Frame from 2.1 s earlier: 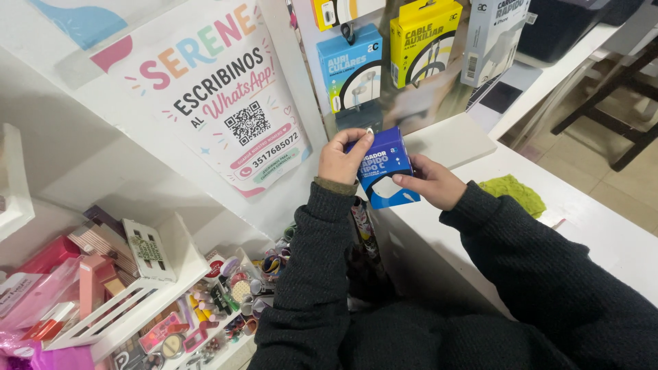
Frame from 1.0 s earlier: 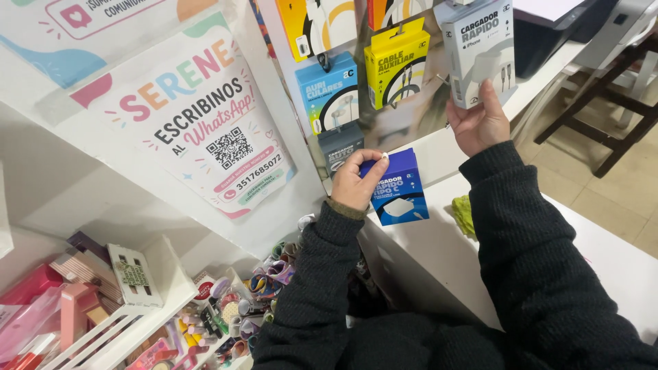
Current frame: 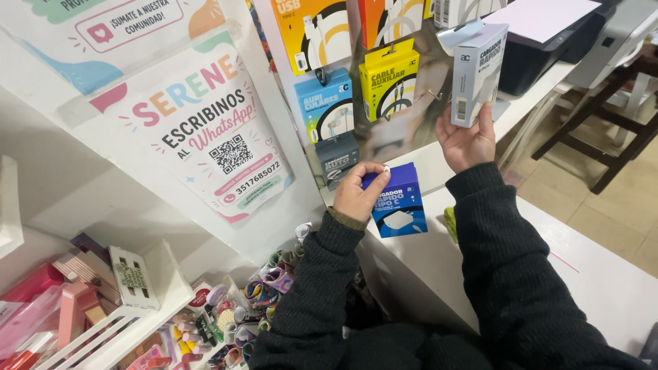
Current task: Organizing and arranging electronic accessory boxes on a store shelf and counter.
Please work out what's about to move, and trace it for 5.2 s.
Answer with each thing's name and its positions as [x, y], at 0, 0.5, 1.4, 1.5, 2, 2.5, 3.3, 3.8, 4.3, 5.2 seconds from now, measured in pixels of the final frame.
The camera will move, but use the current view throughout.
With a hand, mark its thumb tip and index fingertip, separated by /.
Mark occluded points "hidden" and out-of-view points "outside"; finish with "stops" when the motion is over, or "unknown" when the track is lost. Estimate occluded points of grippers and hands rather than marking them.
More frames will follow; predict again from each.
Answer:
blue type-C charger box: [397, 201] [397, 203] [367, 203] [365, 203] [362, 206] [361, 207] [391, 188] [484, 110] [467, 152] [481, 139]
white-grey iPhone charger box: [478, 74] [483, 61] [420, 156] [416, 156] [412, 152] [401, 153] [390, 142] stops
left hand: [386, 176]/[383, 172] [388, 177]/[386, 175] [352, 178]/[350, 176] [349, 178]/[346, 175] [346, 180]/[344, 178] [347, 181]/[345, 178] [382, 158]/[379, 156] [487, 83]/[469, 66] [466, 162]/[459, 129] [466, 155]/[466, 116]
right hand: [490, 105]/[463, 95] [504, 96]/[472, 87] [437, 180]/[426, 162] [431, 181]/[421, 162] [431, 173]/[423, 158] [419, 172]/[412, 159] [423, 143]/[414, 133] [493, 119]/[492, 102] [481, 166]/[494, 128] [478, 161]/[500, 116]

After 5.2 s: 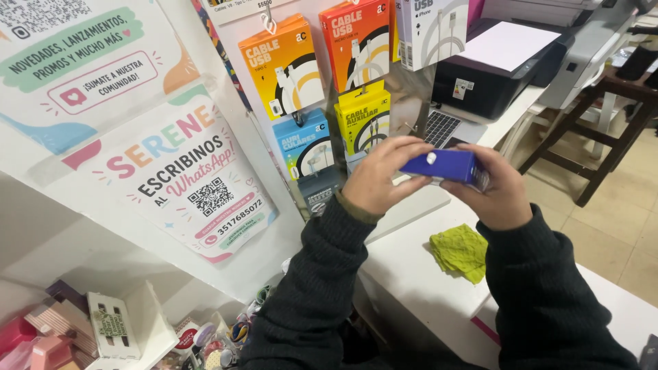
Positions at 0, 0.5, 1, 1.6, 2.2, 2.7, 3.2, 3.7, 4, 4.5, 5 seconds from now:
blue type-C charger box: [444, 168] [444, 235] [470, 288] [443, 282] [424, 266] [421, 264] [420, 252] [425, 254] [442, 274] [436, 277] [430, 268]
white charger in clear plastic tray: hidden hidden [473, 288] [451, 279] [450, 276] [474, 292] [470, 289] [466, 285] hidden hidden hidden
left hand: [430, 183]/[427, 147] [404, 260]/[407, 228] [426, 304]/[437, 307] [452, 316]/[412, 233] [436, 290]/[421, 251] [421, 291]/[425, 241] [429, 295]/[426, 257] [437, 296]/[438, 259] [456, 309]/[445, 259] [449, 307]/[427, 251] [435, 298]/[421, 242]
right hand: [445, 187]/[460, 145] [443, 265]/[446, 242] [462, 314]/[506, 285] [450, 345]/[474, 285] [468, 305]/[468, 295] [514, 307]/[505, 303] [515, 313]/[510, 312] [504, 305]/[501, 301] [474, 299]/[482, 287] [444, 302]/[450, 275] [437, 293]/[442, 264]

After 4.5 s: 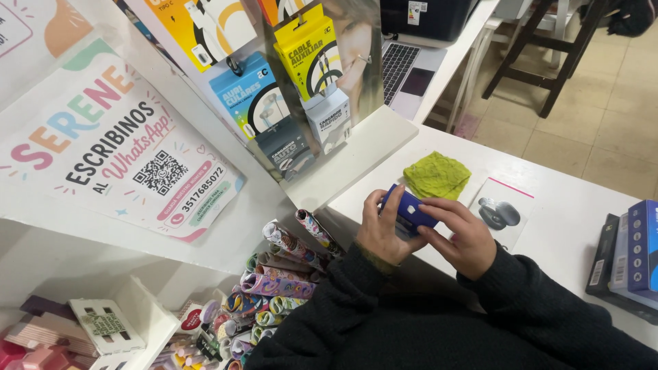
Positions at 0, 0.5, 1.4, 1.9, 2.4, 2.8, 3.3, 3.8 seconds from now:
blue type-C charger box: [411, 211] [404, 204] [400, 33] [402, 22] [398, 29] [395, 34] [378, 48] [374, 44]
left hand: [428, 236]/[397, 187] [414, 232]/[391, 179] [385, 48]/[349, 18] [391, 40]/[350, 18] [386, 47]/[345, 26] [385, 49]/[348, 30] [375, 78]/[349, 62] [387, 105]/[353, 84]
right hand: [422, 234]/[424, 206] [415, 226]/[415, 197] outside outside outside outside [388, 57]/[388, 41] [390, 66]/[387, 52]

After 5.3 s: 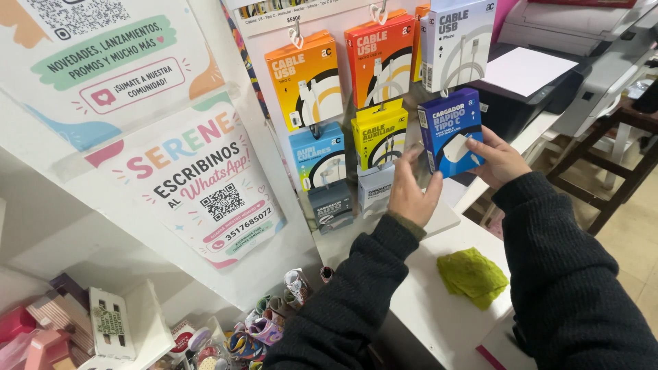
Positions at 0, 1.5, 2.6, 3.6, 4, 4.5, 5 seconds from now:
blue type-C charger box: [452, 134] [454, 142] [437, 138] [444, 139] [444, 144] [446, 138] [436, 128]
left hand: [438, 176]/[416, 158] [439, 105]/[424, 104] [435, 163]/[406, 134] [437, 143]/[409, 115] [440, 131]/[409, 97] [442, 121]/[421, 95] [435, 188]/[422, 166]
right hand: [468, 141]/[463, 124] [451, 104]/[445, 97] [458, 111]/[464, 83] [443, 111]/[441, 98] [445, 108]/[442, 104] [450, 123]/[450, 99] [449, 126]/[455, 88]

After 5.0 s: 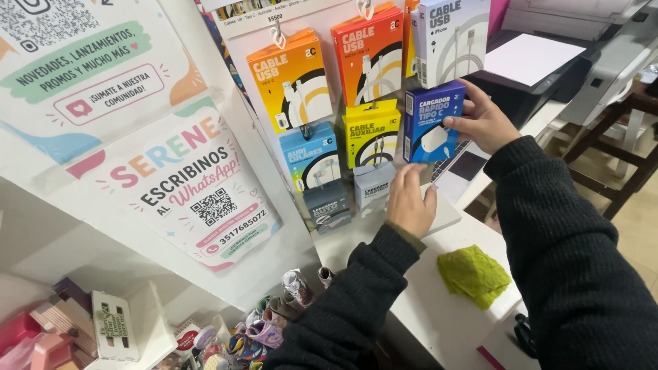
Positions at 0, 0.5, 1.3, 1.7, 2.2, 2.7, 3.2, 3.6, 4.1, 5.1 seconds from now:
blue type-C charger box: [433, 123] [436, 124] [436, 123] [437, 124] [435, 124] [441, 127] [449, 118] [448, 118] [471, 123] [483, 119]
left hand: [432, 185]/[418, 163] [440, 162]/[423, 152] [438, 158]/[431, 153] [440, 160]/[431, 156] [439, 160]/[432, 155] [456, 168]/[429, 145] [450, 170]/[425, 141] [448, 165]/[414, 139] [464, 161]/[424, 133] [446, 122]/[424, 109]
right hand: [446, 121]/[452, 81] [449, 117]/[457, 76] [443, 142]/[448, 108] [446, 141]/[448, 110] [445, 140]/[447, 111] [461, 133]/[457, 116] [471, 115]/[471, 93] [467, 122]/[470, 102] [498, 115]/[492, 106] [518, 116]/[512, 98]

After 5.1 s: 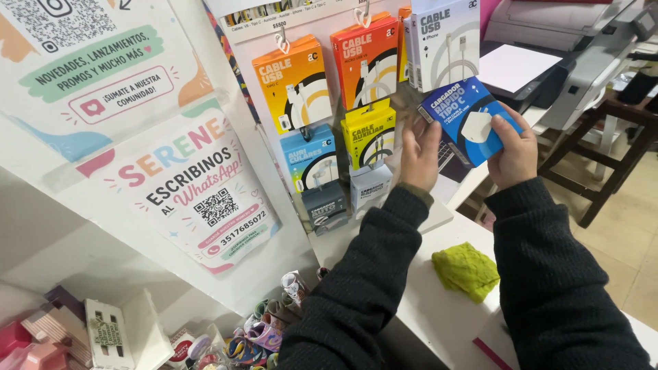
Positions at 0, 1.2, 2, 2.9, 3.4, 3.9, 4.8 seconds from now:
blue type-C charger box: [468, 121] [462, 166] [440, 182] [433, 172] [438, 223] [447, 304] [447, 317]
left hand: [434, 124]/[413, 112] [439, 170]/[425, 162] [425, 175]/[415, 172] [432, 198]/[411, 179] [430, 255]/[414, 227] [447, 345]/[426, 266] [456, 350]/[420, 280]
right hand: [499, 118]/[493, 102] [489, 156]/[478, 153] [466, 178]/[463, 173] [443, 173]/[446, 162] [440, 236]/[450, 183] [469, 338]/[452, 272] [468, 335]/[483, 287]

